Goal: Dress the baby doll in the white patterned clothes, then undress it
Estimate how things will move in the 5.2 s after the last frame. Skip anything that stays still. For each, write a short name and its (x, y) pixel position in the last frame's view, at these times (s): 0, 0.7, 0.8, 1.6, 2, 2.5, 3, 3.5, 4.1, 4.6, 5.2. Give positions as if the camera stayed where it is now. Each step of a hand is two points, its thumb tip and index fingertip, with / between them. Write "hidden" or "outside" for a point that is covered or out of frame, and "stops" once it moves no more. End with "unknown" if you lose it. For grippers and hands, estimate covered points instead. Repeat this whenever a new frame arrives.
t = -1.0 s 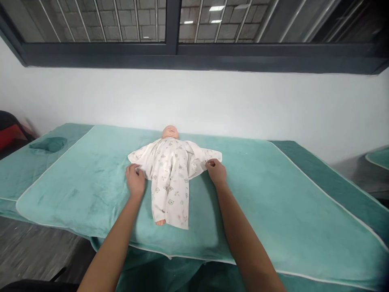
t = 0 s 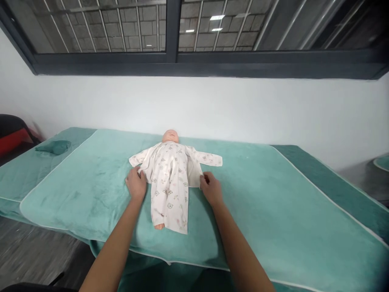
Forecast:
left hand: (141, 172)/(140, 168) (142, 171)/(140, 167) (143, 171)/(140, 167) (143, 172)/(142, 168) (144, 173)/(142, 168) (143, 174)/(143, 170) (148, 170)/(147, 168) (166, 173)/(173, 171) (168, 176)/(174, 175) (172, 181)/(179, 178) (155, 184)/(156, 183)
right hand: (201, 177)/(200, 178) (172, 179)/(175, 166) (176, 177)/(179, 168) (185, 183)/(185, 175) (194, 187)/(190, 186) (183, 159)/(180, 156) (176, 150)/(173, 149) (171, 150)/(163, 143) (178, 145)/(173, 144) (182, 146)/(175, 147) (167, 150)/(164, 146)

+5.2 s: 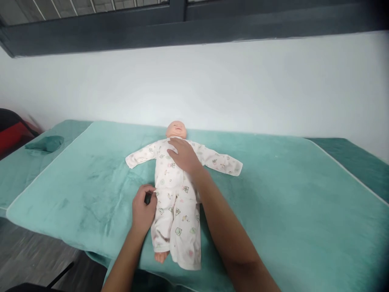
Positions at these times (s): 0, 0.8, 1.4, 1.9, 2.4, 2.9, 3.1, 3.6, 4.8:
left hand: (154, 194)/(156, 192) (122, 162)/(123, 152) (133, 159)/(133, 153) (134, 158)/(132, 152) (134, 159)/(132, 153) (135, 159)/(133, 153) (134, 159)/(133, 154) (132, 159)/(132, 153) (148, 147)/(152, 144)

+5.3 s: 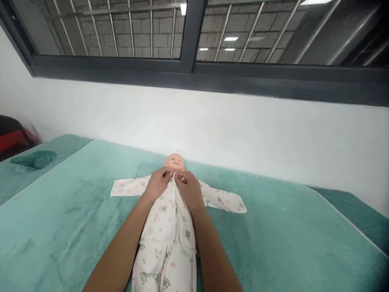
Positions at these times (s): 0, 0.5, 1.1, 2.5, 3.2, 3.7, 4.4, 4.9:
left hand: (172, 172)/(177, 174) (173, 175)/(176, 173) (174, 174)/(175, 172) (176, 183)/(176, 187) (177, 183)/(174, 181) (174, 190)/(174, 184) (171, 187)/(174, 185) (170, 201)/(166, 206)
right hand: (177, 177)/(174, 177) (178, 178)/(179, 175) (180, 178)/(178, 174) (178, 185)/(179, 190) (174, 190)/(173, 188) (177, 188)/(176, 184) (177, 193)/(176, 184) (178, 214)/(186, 216)

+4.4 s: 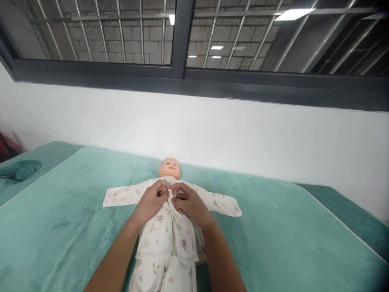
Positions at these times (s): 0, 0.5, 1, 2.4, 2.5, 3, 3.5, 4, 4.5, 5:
white patterned baby shirt: (169, 215) (166, 217) (164, 217) (171, 219) (171, 220) (170, 220) (167, 217) (165, 222) (162, 245) (162, 245)
white patterned baby pants: (163, 275) (163, 275) (163, 275) (163, 275) (163, 275) (163, 275) (163, 275) (163, 275) outside outside
left hand: (167, 194)/(170, 191) (166, 209)/(163, 215) (172, 219)/(165, 220) (179, 217)/(172, 213) (180, 216)/(173, 212) (172, 234)/(174, 227) (171, 193)/(175, 187) (153, 207)/(157, 195) outside outside
right hand: (173, 200)/(172, 191) (175, 223)/(183, 225) (171, 214)/(175, 217) (173, 222)/(175, 217) (173, 221)/(176, 217) (184, 213)/(185, 212) (168, 209)/(173, 190) (188, 214)/(189, 203) outside outside

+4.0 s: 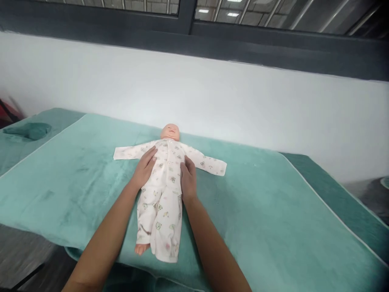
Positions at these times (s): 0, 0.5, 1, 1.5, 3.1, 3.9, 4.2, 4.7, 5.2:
white patterned baby shirt: (167, 164) (165, 172) (165, 172) (165, 172) (167, 163) stops
white patterned baby pants: (160, 221) (159, 213) (160, 204) (158, 212) (156, 219) stops
left hand: (156, 157)/(159, 150) (136, 251)/(141, 235) (143, 241)/(142, 220) (136, 248)/(140, 228) (114, 158)/(115, 151) (115, 160)/(117, 149) (114, 159)/(115, 151) stops
right hand: (184, 163)/(185, 157) (165, 263)/(163, 250) (151, 243)/(148, 236) (152, 268)/(144, 270) (223, 171)/(220, 165) (228, 165)/(230, 159) (180, 145)/(180, 142) (178, 145)/(176, 143) unknown

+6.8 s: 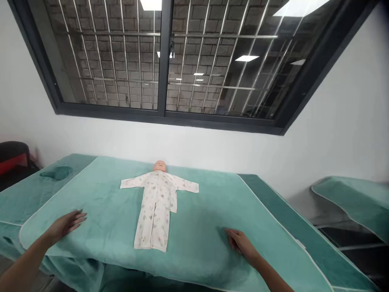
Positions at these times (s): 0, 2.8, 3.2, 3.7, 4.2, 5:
white baby garment with teal print: hidden (158, 228) (180, 209) (210, 218) stops
left hand: (79, 210)/(81, 210) (153, 231)/(152, 214) (148, 224)/(147, 208) (155, 188)/(159, 186) (157, 176)/(161, 173) (162, 176)/(164, 176)
right hand: (226, 228)/(235, 244) (156, 234)/(154, 215) (177, 212)/(183, 198) (202, 205)/(204, 195) (160, 175)/(162, 174) (165, 175)/(162, 173)

